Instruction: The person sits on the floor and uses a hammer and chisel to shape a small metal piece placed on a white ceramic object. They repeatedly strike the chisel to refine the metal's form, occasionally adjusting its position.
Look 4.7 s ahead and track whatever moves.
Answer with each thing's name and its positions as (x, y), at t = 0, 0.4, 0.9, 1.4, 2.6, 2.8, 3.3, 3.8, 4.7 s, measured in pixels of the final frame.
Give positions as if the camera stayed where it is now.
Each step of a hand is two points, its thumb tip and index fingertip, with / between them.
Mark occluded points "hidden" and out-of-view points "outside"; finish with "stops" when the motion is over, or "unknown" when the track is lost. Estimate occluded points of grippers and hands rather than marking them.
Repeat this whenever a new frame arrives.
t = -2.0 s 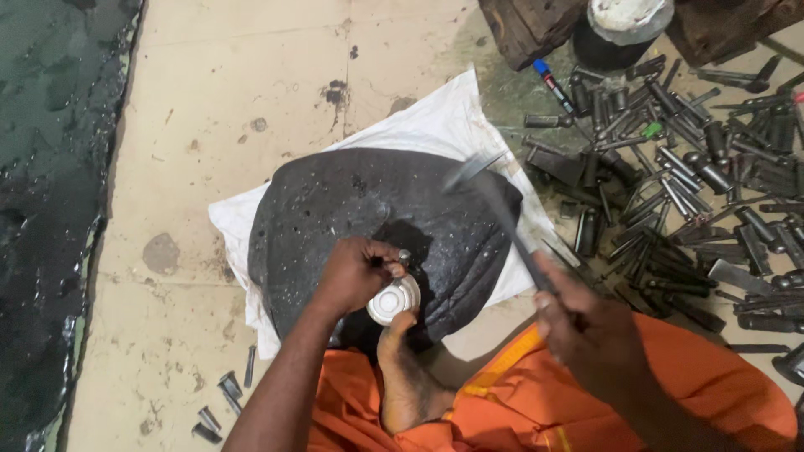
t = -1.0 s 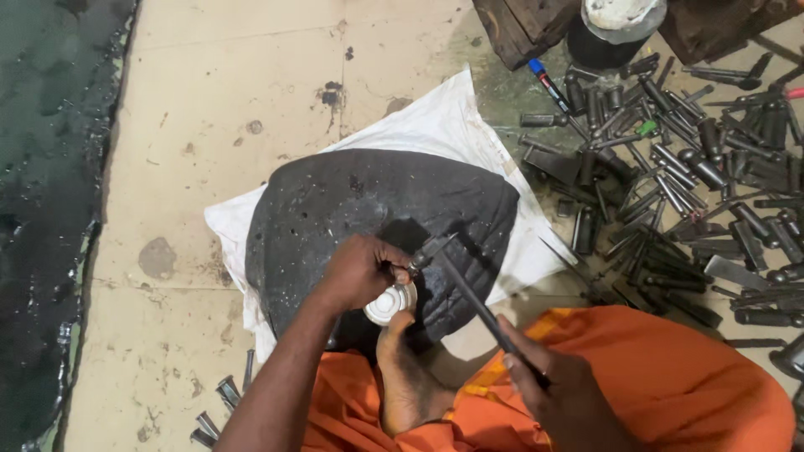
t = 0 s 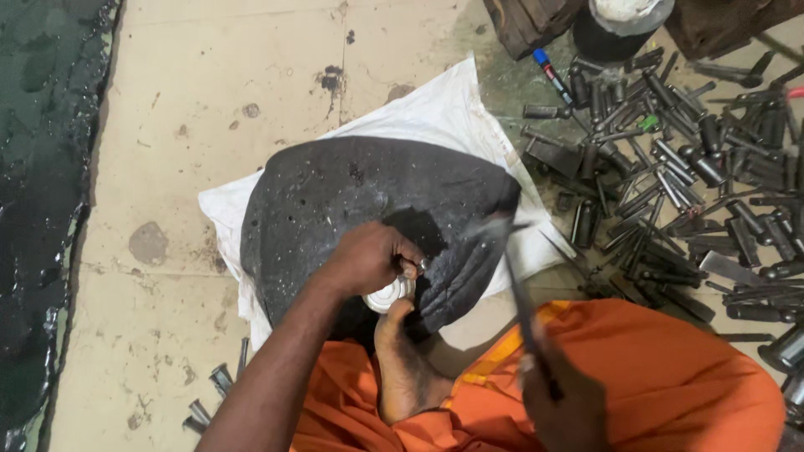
dark-handled hammer: (520, 295) (508, 310) (543, 245) (475, 226) (424, 178) (403, 184) (388, 236) (380, 259) (355, 273)
small steel chisel: (418, 267) (421, 266) (365, 246) (391, 237) (378, 235) (371, 238) (364, 249) (360, 256) (369, 262)
left hand: (403, 271)/(419, 263) (405, 275)/(422, 261) (363, 248)/(364, 225) (393, 248)/(403, 226) (377, 244)/(381, 209) (374, 250)/(377, 211) (366, 252)/(354, 212) (372, 260)/(352, 222) (376, 269)/(346, 235)
right hand: (530, 360)/(539, 322) (525, 368)/(529, 332) (558, 325)/(574, 276) (498, 280)/(503, 235) (466, 264)/(453, 215) (443, 242)/(433, 189) (429, 282)/(413, 234) (426, 305)/(393, 253) (416, 317)/(367, 269)

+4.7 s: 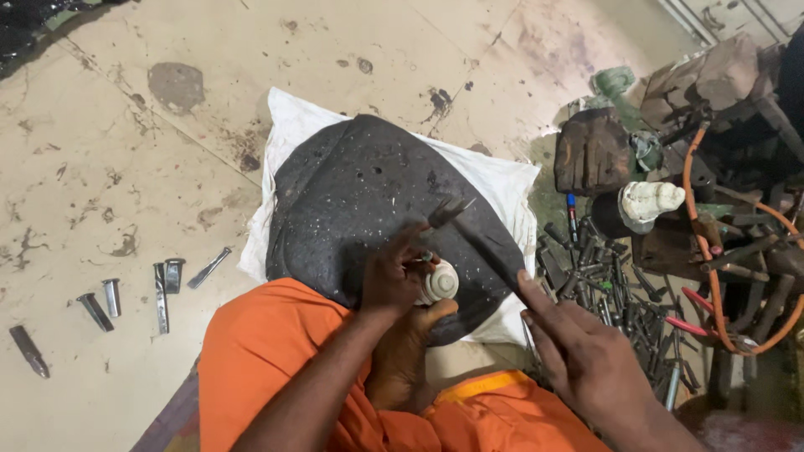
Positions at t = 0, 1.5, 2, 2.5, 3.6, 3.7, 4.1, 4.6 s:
dark-handled hammer: (496, 264) (472, 270) (499, 272) (519, 258) (513, 261) (572, 209) (552, 243) (581, 245)
small steel chisel: (423, 257) (416, 260) (408, 253) (442, 253) (446, 253) (447, 252) (450, 253) (454, 252)
left hand: (420, 267)/(425, 225) (419, 259)/(421, 240) (413, 252)/(412, 238) (449, 257)/(450, 238) (450, 255)/(450, 215) (452, 256)/(450, 216) (452, 256)/(456, 215) (459, 255)/(462, 212)
right hand: (530, 324)/(525, 267) (453, 281)/(450, 284) (502, 295)/(498, 300) (552, 312)/(552, 272) (554, 312)/(551, 271) (584, 283)/(588, 242) (567, 322)/(566, 288) (586, 318)/(589, 284)

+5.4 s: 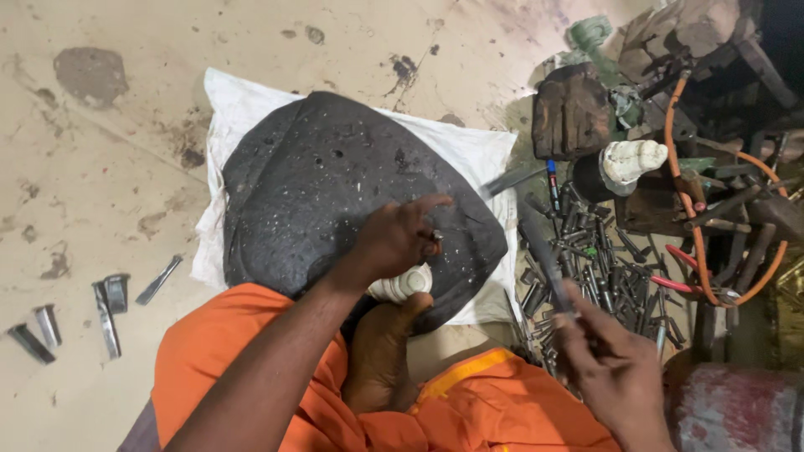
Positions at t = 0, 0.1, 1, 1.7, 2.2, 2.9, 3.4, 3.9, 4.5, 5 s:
dark-handled hammer: (544, 255) (520, 272) (589, 138) (472, 214) (484, 221) (462, 269) (471, 261) (582, 263) (472, 245) (505, 215)
small steel chisel: (435, 237) (435, 239) (409, 242) (404, 244) (396, 250) (389, 258) (390, 260) (388, 238) (399, 241) (410, 237)
left hand: (437, 241)/(447, 196) (439, 243)/(451, 201) (414, 241)/(411, 208) (405, 243)/(397, 210) (405, 251)/(391, 218) (397, 258)/(379, 224) (396, 262)/(379, 231) (392, 240)/(392, 220) (398, 243)/(398, 200) (407, 241)/(416, 195)
right hand: (558, 326)/(563, 288) (540, 337)/(543, 303) (583, 262)/(588, 203) (518, 296)/(496, 239) (537, 300)/(523, 241) (537, 345)/(505, 281) (539, 345)/(517, 287) (570, 334)/(591, 272) (516, 290)/(501, 250) (517, 272)/(501, 233)

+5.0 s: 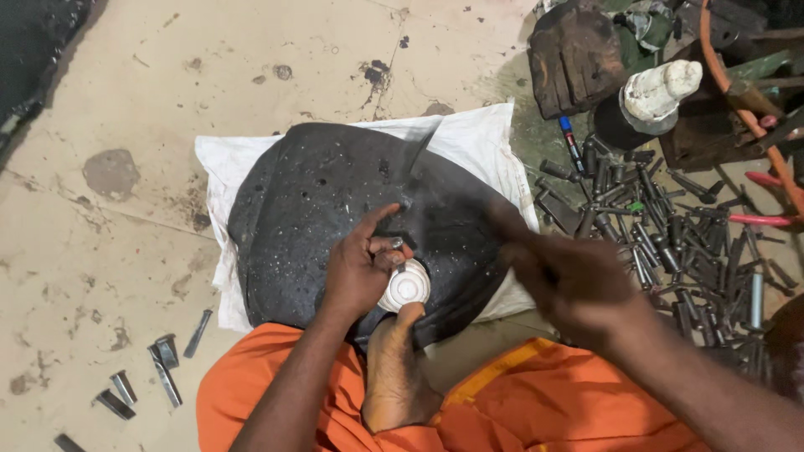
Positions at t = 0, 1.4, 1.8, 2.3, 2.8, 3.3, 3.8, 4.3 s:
dark-handled hammer: (475, 211) (497, 243) (492, 256) (488, 279) (489, 290) (491, 302) (473, 347) (470, 355)
small steel chisel: (398, 250) (409, 250) (412, 250) (417, 255) (426, 256) (436, 262) (320, 249) hidden
left hand: (397, 254)/(394, 207) (405, 251)/(421, 205) (410, 254)/(427, 206) (413, 258)/(439, 209) (418, 254)/(455, 212) (434, 262)/(474, 220) (348, 257)/(352, 232) (372, 315)/(419, 255)
right hand: (499, 270)/(476, 231) (517, 303)/(510, 257) (521, 306)/(514, 259) (518, 321)/(511, 278) (521, 332)/(522, 287) (513, 352)/(513, 313) (480, 362)/(467, 342) (476, 361)/(466, 337)

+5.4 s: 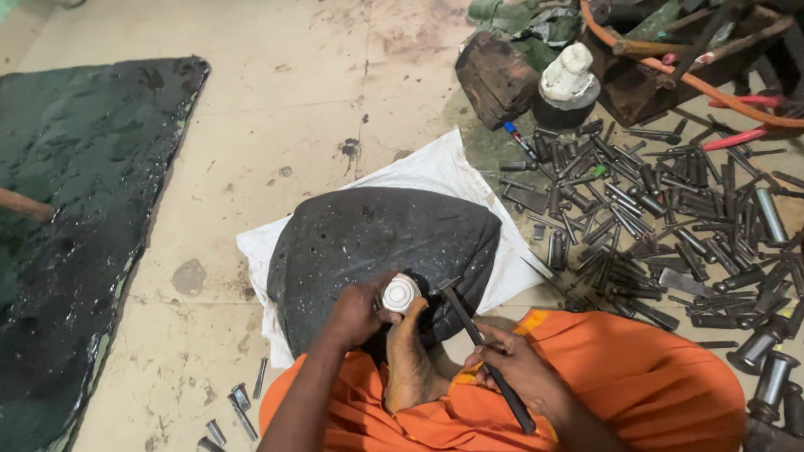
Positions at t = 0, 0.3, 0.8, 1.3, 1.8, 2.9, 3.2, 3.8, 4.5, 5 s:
dark-handled hammer: (480, 345) (484, 346) (495, 334) (504, 299) (453, 258) (442, 259) (450, 261) (464, 268) (476, 276) (468, 287)
small steel chisel: hidden hidden (347, 293) (383, 270) (383, 274) (389, 272) (393, 272) (396, 269) (403, 268) (406, 269)
left hand: (401, 322)/(395, 271) (384, 309)/(353, 276) (347, 287)/(349, 274) (386, 272)/(387, 253) (386, 275)/(377, 246) (388, 275)/(384, 237) (392, 273)/(389, 235) (394, 273)/(397, 232) (395, 271)/(408, 231) (402, 273)/(419, 235)
right hand: (479, 350)/(475, 326) (485, 348)/(478, 329) (501, 350)/(499, 357) (511, 325)/(511, 306) (491, 301)/(478, 255) (473, 301)/(457, 270) (487, 308)/(468, 275) (492, 309)/(484, 276) (503, 317)/(499, 283) (501, 330)/(498, 301)

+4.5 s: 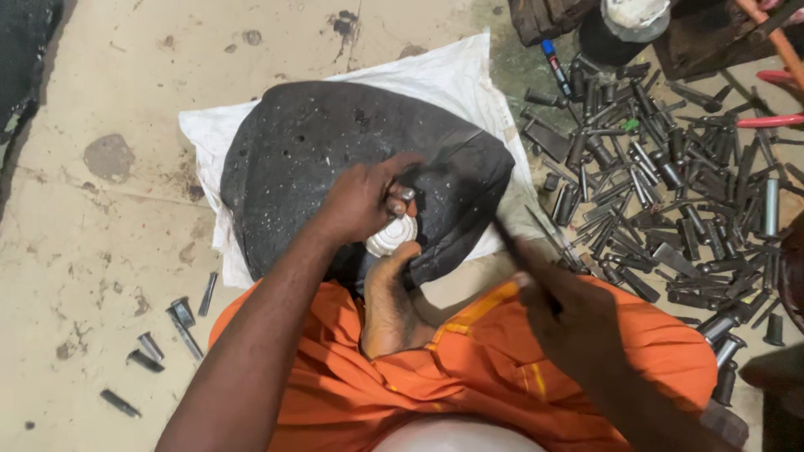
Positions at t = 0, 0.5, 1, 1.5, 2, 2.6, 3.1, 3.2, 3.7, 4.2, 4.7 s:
dark-handled hammer: (500, 229) (484, 237) (481, 252) (521, 237) (484, 218) (445, 217) (435, 187) (430, 206) (448, 178) (453, 190) (451, 203)
small steel chisel: (406, 200) (410, 202) (416, 206) (360, 202) (372, 212) (377, 210) (378, 206) (375, 205) (378, 203) (385, 200) (388, 200)
left hand: (395, 202)/(421, 156) (403, 206)/(434, 163) (403, 207)/(450, 166) (370, 208)/(371, 181) (377, 226)/(363, 183) (383, 220)/(363, 174) (370, 211)/(362, 166) (371, 211)/(364, 164) (371, 209)/(365, 160) (378, 204)/(376, 150) (382, 205)/(388, 151)
right hand: (522, 280)/(526, 241) (512, 292)/(516, 260) (510, 306)/(516, 275) (541, 295)/(541, 258) (537, 284)/(530, 230) (507, 274)/(487, 233) (496, 259)/(475, 204) (499, 269)/(467, 215) (506, 240)/(487, 209) (518, 247)/(500, 210) (507, 262)/(493, 226)

